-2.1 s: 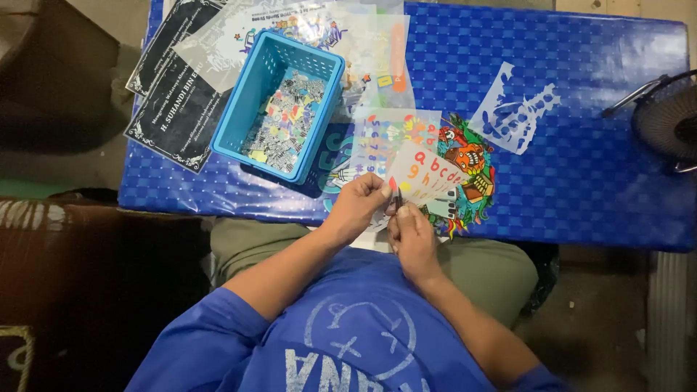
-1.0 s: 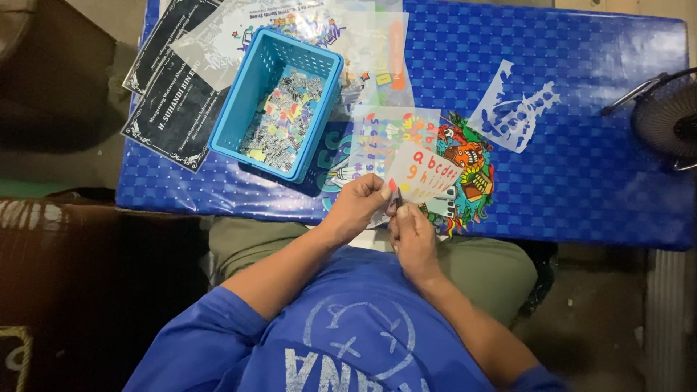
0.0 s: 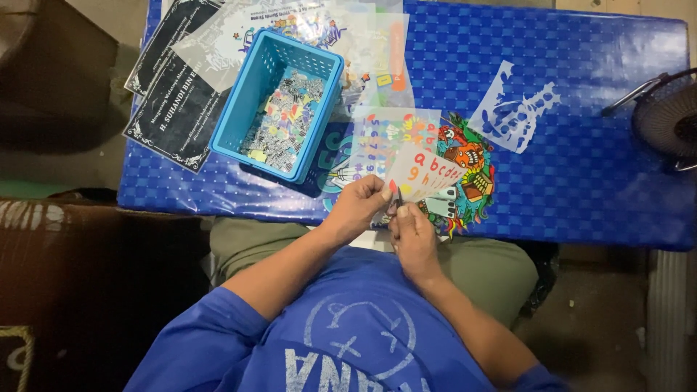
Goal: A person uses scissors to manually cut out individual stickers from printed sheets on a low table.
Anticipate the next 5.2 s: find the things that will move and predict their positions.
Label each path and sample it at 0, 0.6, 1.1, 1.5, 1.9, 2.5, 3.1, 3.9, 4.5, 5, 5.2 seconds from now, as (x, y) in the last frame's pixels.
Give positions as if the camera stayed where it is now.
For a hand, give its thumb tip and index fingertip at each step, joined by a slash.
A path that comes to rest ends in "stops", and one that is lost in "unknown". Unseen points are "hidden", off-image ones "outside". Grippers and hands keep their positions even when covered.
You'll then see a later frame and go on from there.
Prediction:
translucent alphabet sticker sheet: (419, 181) (417, 181) (413, 181) (413, 182) (414, 182) (414, 182) (414, 182) (413, 182) (412, 182) (405, 182) (398, 183)

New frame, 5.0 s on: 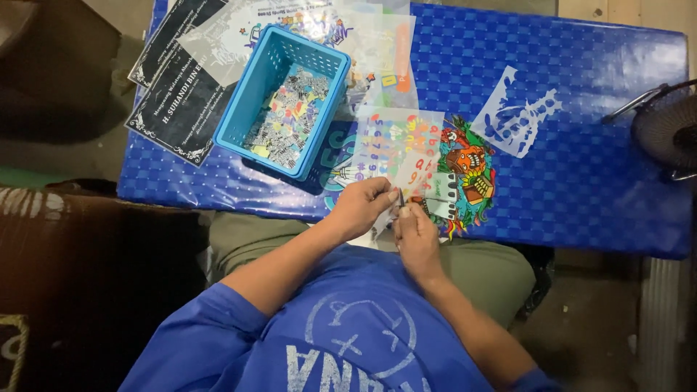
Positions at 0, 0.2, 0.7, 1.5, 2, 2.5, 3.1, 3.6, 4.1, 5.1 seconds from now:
small red-handled scissors: (402, 201) (402, 203) (404, 202) (404, 202) (405, 200) (405, 201) (406, 201) (406, 204) (433, 197) (434, 212)
translucent alphabet sticker sheet: (406, 183) (400, 183) (400, 181) (402, 182) (402, 183) (400, 182) (398, 183) (386, 191) (392, 181) (388, 185)
left hand: (393, 196)/(389, 204) (391, 196)/(387, 204) (394, 198)/(398, 198) (394, 195)/(395, 202) (396, 195)/(397, 204) (395, 195)/(393, 206) (396, 197)/(392, 206) (393, 194)/(391, 202) (400, 193)/(398, 196) (401, 186)/(403, 186)
right hand: (407, 208)/(394, 225) (408, 207)/(392, 221) (410, 206)/(394, 218) (409, 206)/(395, 223) (410, 204)/(399, 226) (410, 203)/(401, 229) (413, 204)/(400, 226) (413, 208)/(398, 221) (413, 196)/(421, 188) (415, 207)/(421, 200)

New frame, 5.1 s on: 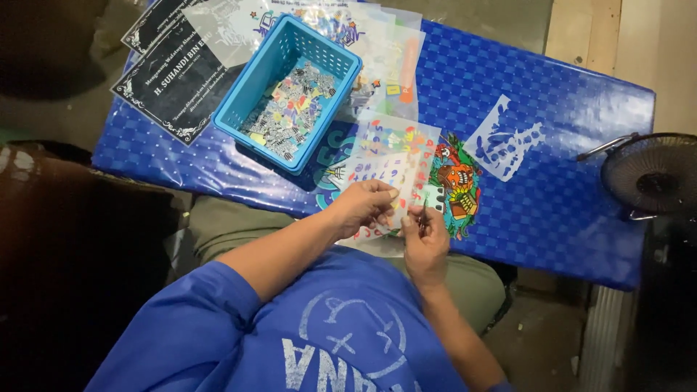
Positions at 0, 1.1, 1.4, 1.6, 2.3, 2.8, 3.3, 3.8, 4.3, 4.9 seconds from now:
small red-handled scissors: (424, 223) (430, 214) (398, 230) (395, 229) (400, 212) stops
translucent alphabet sticker sheet: (381, 192) (370, 188) (364, 183) stops
left hand: (394, 195)/(393, 195) (392, 192)/(386, 201) (387, 194)/(385, 199) (387, 193)/(387, 199) (390, 192)/(390, 201) (391, 189)/(391, 200) (391, 196)/(389, 204) stops
right hand: (406, 216)/(412, 211) (435, 216)/(420, 206) (407, 219)/(386, 225) (400, 217)/(383, 235) (407, 211)/(388, 228) (405, 213)/(391, 226) stops

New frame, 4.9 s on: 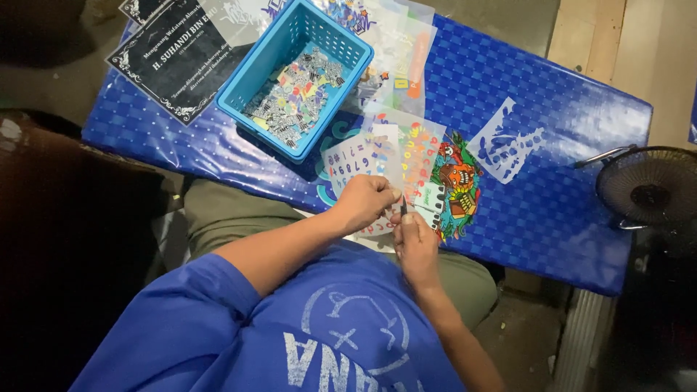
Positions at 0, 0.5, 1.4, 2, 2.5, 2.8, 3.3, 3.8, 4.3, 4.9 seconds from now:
translucent alphabet sticker sheet: (368, 180) (376, 177) (379, 179) (380, 180) (383, 183) (383, 183) (384, 184) (388, 183) (385, 182) (380, 183)
left hand: (396, 194)/(388, 206) (394, 195)/(393, 206) (395, 200)/(390, 209) (395, 207)/(385, 210) (392, 206)/(382, 213) (391, 207)/(381, 213) (389, 210)/(381, 212) (394, 212)/(393, 211) (400, 207)/(396, 210) (397, 205)/(394, 215)

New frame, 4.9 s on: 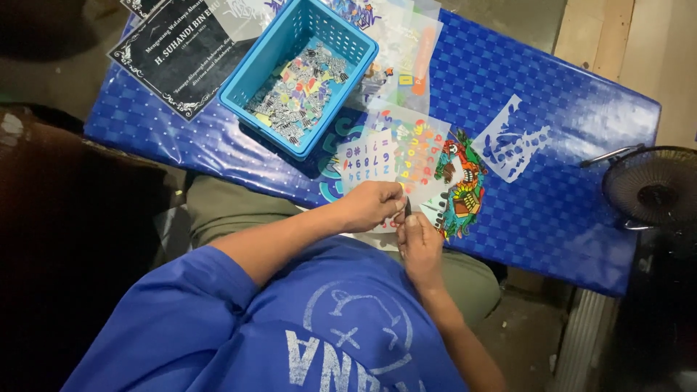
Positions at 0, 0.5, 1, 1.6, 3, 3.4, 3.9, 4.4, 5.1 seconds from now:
small red-handled scissors: (408, 210) (407, 211) (405, 213) (412, 212) (443, 234) (451, 239) (444, 241) (434, 240) (413, 243)
translucent alphabet sticker sheet: (383, 181) (376, 180) (368, 181) (382, 186) (382, 186) (382, 186) (382, 186) (382, 186) (385, 193)
left hand: (400, 203)/(396, 214) (398, 206)/(394, 215) (399, 208)/(389, 218) (397, 208)/(393, 214) (319, 97)/(318, 104) (278, 102)/(278, 101) (277, 114)/(281, 98) (351, 215)/(340, 169) (346, 179)/(341, 177)
right hand: (412, 216)/(395, 225) (411, 217)/(394, 225) (409, 216)/(395, 244) (417, 216)/(397, 233) (462, 228)/(451, 224) (466, 233)/(455, 229) (464, 230)/(449, 227) (449, 227)/(435, 219) (417, 225)/(401, 219)

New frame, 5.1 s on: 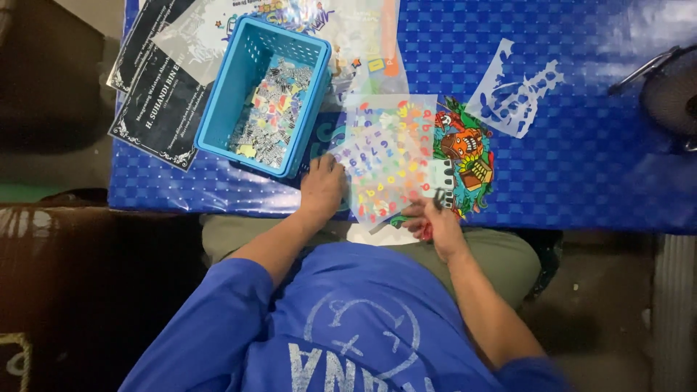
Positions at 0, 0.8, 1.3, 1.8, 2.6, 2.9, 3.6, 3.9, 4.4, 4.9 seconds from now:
small red-handled scissors: (431, 220) (430, 221) (444, 211) (447, 215) (413, 228) (423, 230) (434, 170) (437, 174) (412, 217) (403, 212)
translucent alphabet sticker sheet: (381, 177) (384, 175) (388, 169) (388, 162) (366, 163) (371, 151) (399, 181) (396, 187) (394, 154) (382, 155)
left hand: (344, 174)/(338, 173) (345, 181)/(335, 174) (342, 157)/(352, 145) (344, 127)/(330, 89) (382, 178)/(380, 170) (364, 179)/(374, 178) (381, 184)/(380, 184) (386, 191)/(385, 197) (394, 164)/(391, 173) (388, 176)/(389, 177)
right hand: (429, 200)/(413, 198) (429, 202)/(412, 199) (447, 198)/(435, 188) (450, 200)/(431, 192) (405, 220)/(386, 203) (407, 221)/(394, 199) (421, 164)/(419, 157) (424, 162)/(422, 148) (417, 209)/(395, 205) (412, 206)/(391, 206)

